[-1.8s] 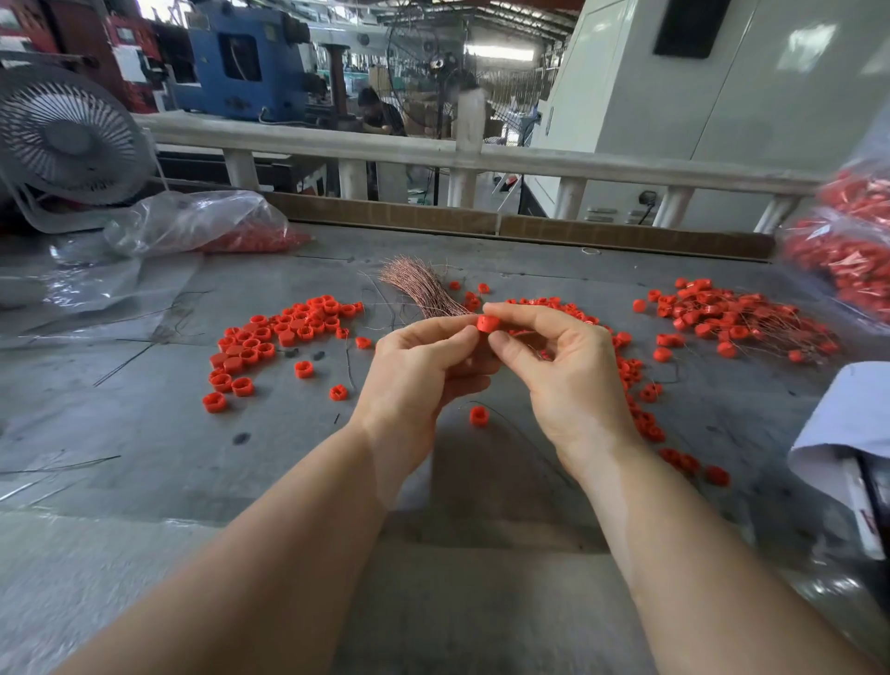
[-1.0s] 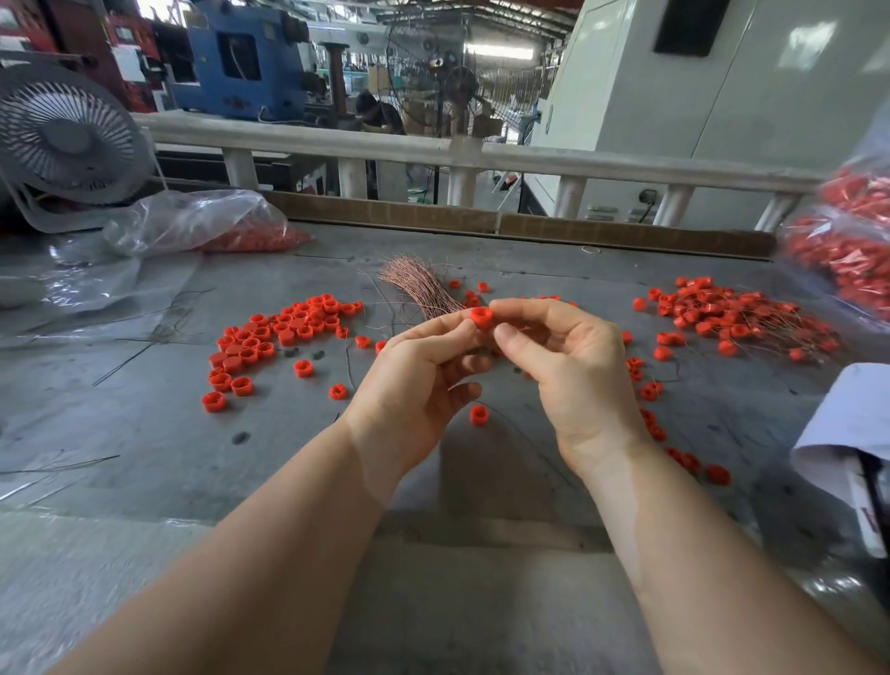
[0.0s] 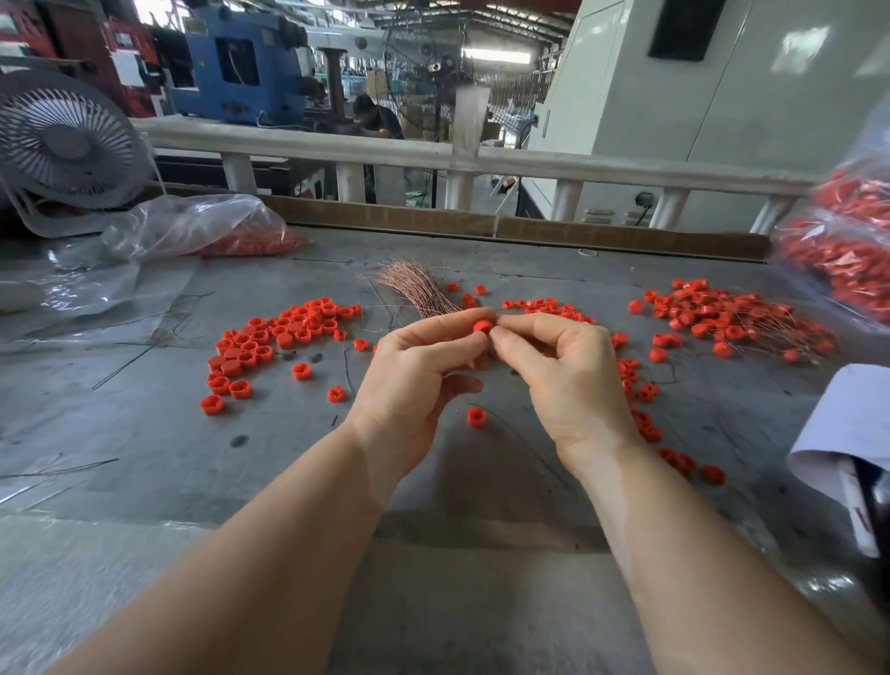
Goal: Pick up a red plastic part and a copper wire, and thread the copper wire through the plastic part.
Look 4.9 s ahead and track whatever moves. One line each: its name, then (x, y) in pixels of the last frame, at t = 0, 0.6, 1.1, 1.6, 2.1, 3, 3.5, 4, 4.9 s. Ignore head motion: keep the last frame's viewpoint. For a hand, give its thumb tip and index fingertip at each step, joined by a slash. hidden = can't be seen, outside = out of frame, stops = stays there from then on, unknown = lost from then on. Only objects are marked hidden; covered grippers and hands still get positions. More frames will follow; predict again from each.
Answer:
left hand: (485, 342)/(506, 319) (481, 340)/(499, 323) (477, 318)/(500, 335) (482, 333)/(500, 336) (490, 340)/(504, 348) (528, 348)/(531, 324) (522, 349)/(527, 321) (518, 350)/(513, 330) (487, 335)/(494, 333)
right hand: (487, 325)/(478, 312) (487, 326)/(483, 332) (484, 329)/(479, 310) (479, 326)/(476, 314) (480, 321)/(486, 330) (482, 336)/(473, 350) (484, 336)/(472, 343) (484, 335)/(483, 320) (485, 345)/(485, 320)

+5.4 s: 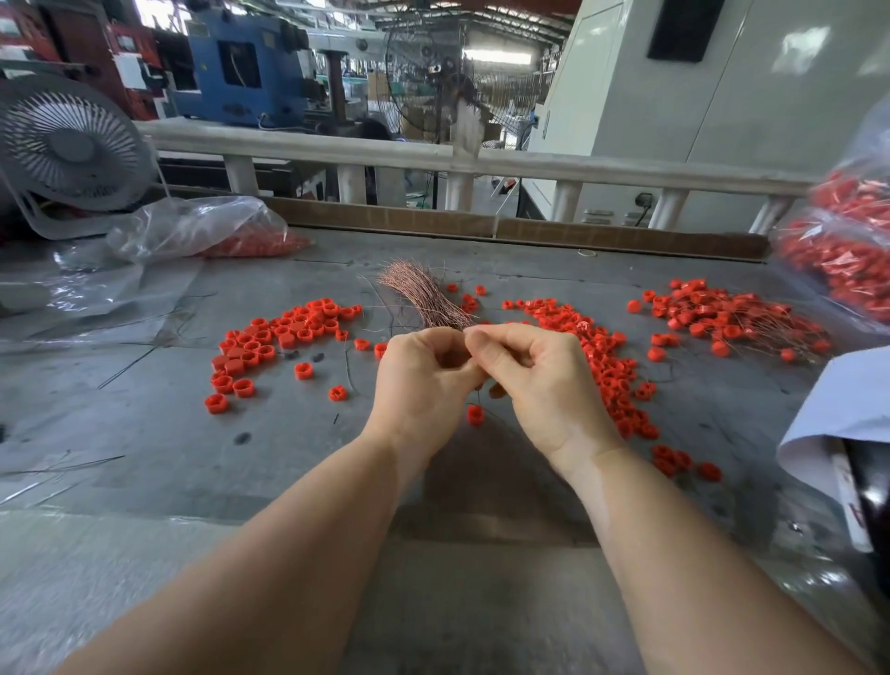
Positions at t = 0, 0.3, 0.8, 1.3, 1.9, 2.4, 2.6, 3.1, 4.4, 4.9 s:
red plastic cap: hidden hidden hidden (490, 324) (490, 326) (463, 318) (454, 318) hidden hidden hidden
thin copper wire: hidden hidden hidden (520, 330) (520, 333) (490, 333) (479, 326) (554, 323) hidden hidden
left hand: (493, 355)/(504, 358) (498, 356)/(509, 356) (490, 319)/(493, 345) (488, 335)/(511, 330) (491, 334)/(509, 339) (465, 318)/(472, 324) (456, 317)/(463, 323) (457, 345)/(469, 335) (459, 361)/(472, 349) (402, 355)/(406, 320)
right hand: (464, 335)/(453, 327) (464, 335)/(460, 319) (478, 331)/(466, 319) (499, 316)/(482, 310) (501, 318)/(482, 315) (509, 310)/(498, 319) (494, 326)/(488, 333) (577, 315)/(572, 321) (596, 362)/(572, 347) (508, 365)/(490, 364)

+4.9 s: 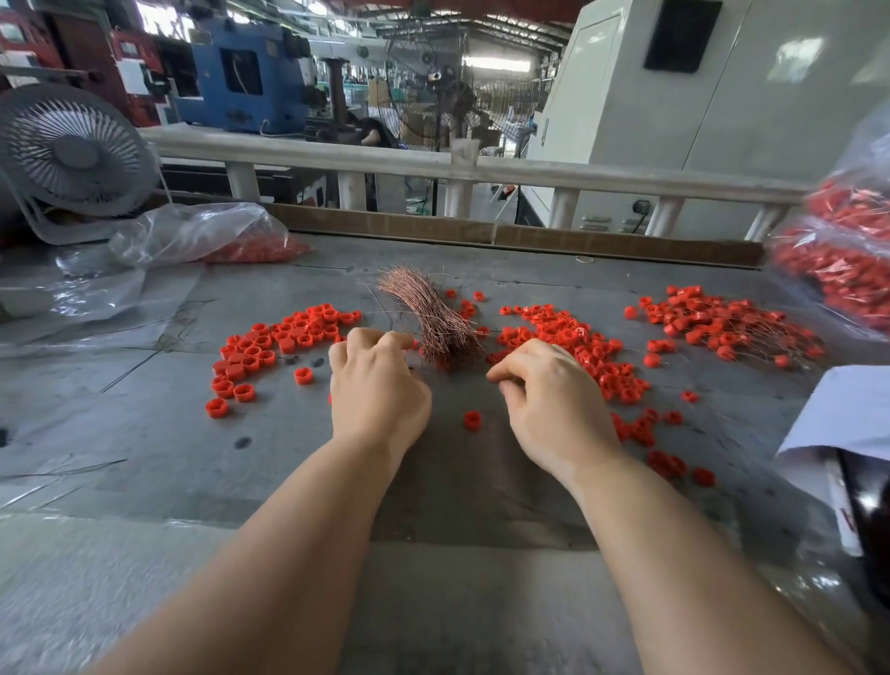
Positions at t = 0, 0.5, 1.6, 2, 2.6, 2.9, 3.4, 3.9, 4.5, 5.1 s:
thin copper wire: hidden hidden hidden hidden hidden hidden hidden hidden (474, 398) (493, 354)
left hand: (400, 360)/(405, 326) (349, 370)/(335, 333) (426, 370)/(450, 356) (469, 392)/(497, 387) (465, 399)/(488, 398) (462, 395)/(475, 391) (449, 392)/(474, 392) (452, 392)/(472, 390) (465, 388)/(477, 383) (476, 371)/(485, 360)
right hand: (505, 371)/(488, 370) (496, 379)/(479, 379) (492, 384)/(474, 383) (502, 385)/(459, 359) (498, 393)/(463, 370) (465, 395)/(472, 390) (449, 500)/(451, 476) (452, 450)/(458, 442) (451, 446)/(465, 437) (503, 340)/(514, 353)

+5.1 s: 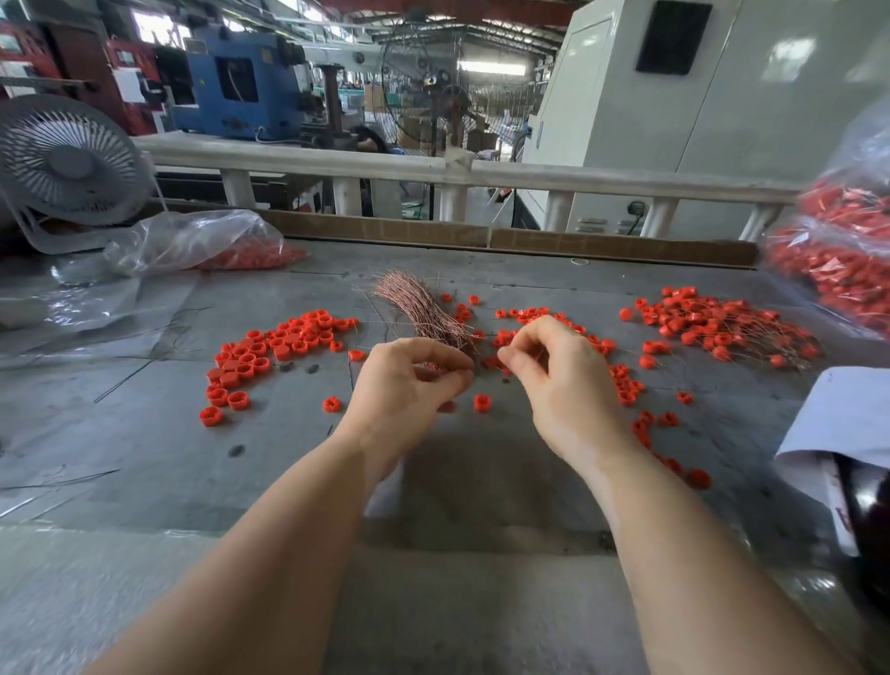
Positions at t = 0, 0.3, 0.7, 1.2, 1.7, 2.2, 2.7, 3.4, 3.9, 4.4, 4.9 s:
left hand: (471, 375)/(479, 364) (483, 366)/(477, 348) (459, 342)/(463, 339) (459, 346)/(465, 346) (473, 354)/(477, 358) (467, 360)/(475, 364) (477, 356)/(485, 359) (462, 352)/(474, 356) (477, 362)/(463, 342) (479, 367)/(467, 333) (478, 369)/(474, 327)
right hand: (497, 343)/(507, 357) (504, 335)/(513, 351) (498, 339)/(510, 355) (496, 351)/(488, 345) (488, 353)/(484, 358) (482, 361)/(475, 362) (487, 353)/(483, 359) (479, 358)/(470, 361) (493, 348)/(490, 357) stops

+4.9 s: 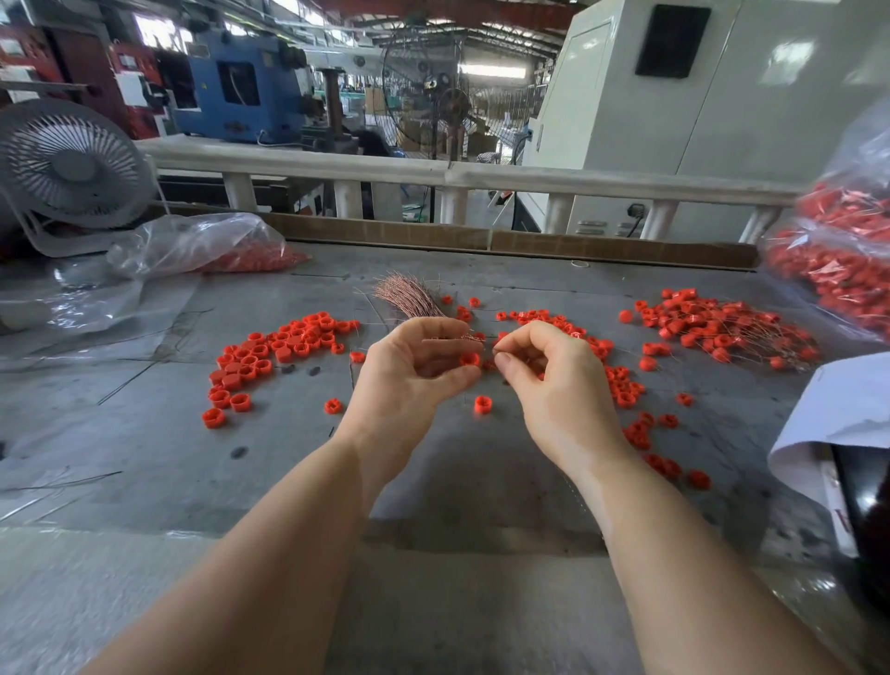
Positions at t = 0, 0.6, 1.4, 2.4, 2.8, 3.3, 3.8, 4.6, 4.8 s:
right hand: (495, 349)/(492, 357) (498, 347)/(492, 353) (497, 343)/(491, 351) (492, 340)/(490, 342) (493, 340)/(491, 343) (476, 353)/(479, 353) (476, 353)/(481, 353) (477, 356)/(473, 355) (479, 354)/(468, 350)

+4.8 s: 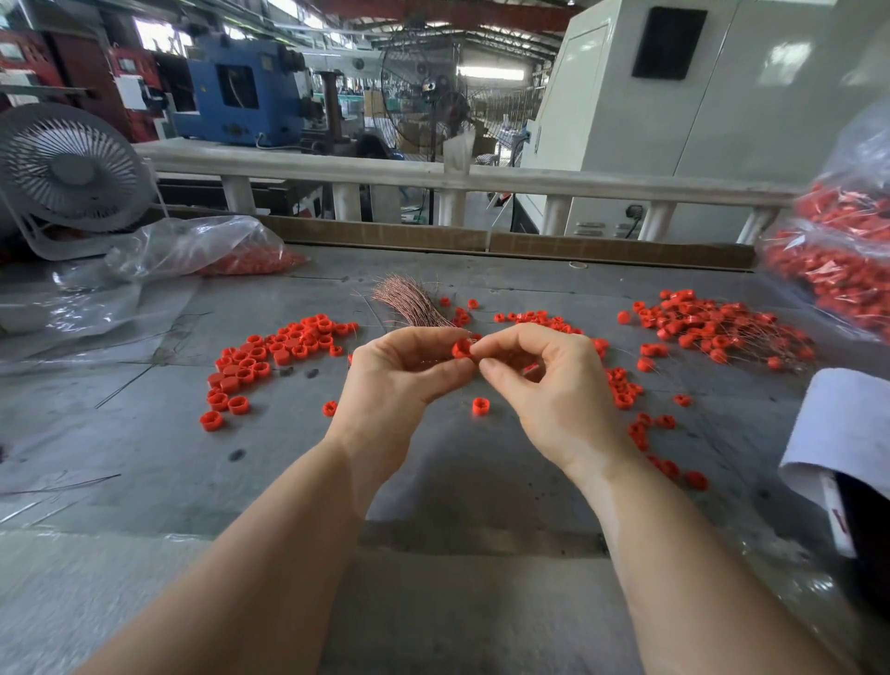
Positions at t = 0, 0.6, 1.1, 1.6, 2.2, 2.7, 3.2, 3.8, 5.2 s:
red plastic cap: (462, 349) (467, 348) (468, 346) (471, 345) (474, 345) (477, 349) (479, 352) (475, 347) (481, 357)
thin copper wire: (474, 356) (478, 361) (479, 356) (484, 353) (487, 353) (490, 356) stops
left hand: (473, 369)/(471, 337) (459, 356)/(470, 333) (459, 352)/(469, 336) (460, 349)/(473, 335) (462, 354)/(482, 337) (465, 357)/(484, 337) (469, 364)/(485, 343) (463, 357)/(480, 339) (473, 370)/(484, 344)
right hand: (476, 356)/(464, 351) (476, 362)/(470, 360) (474, 358)/(471, 356) (477, 355)/(480, 352) (477, 357)/(483, 351) (478, 358)/(481, 356) (488, 357)/(480, 357) (482, 356)/(477, 351) (490, 357)/(483, 359)

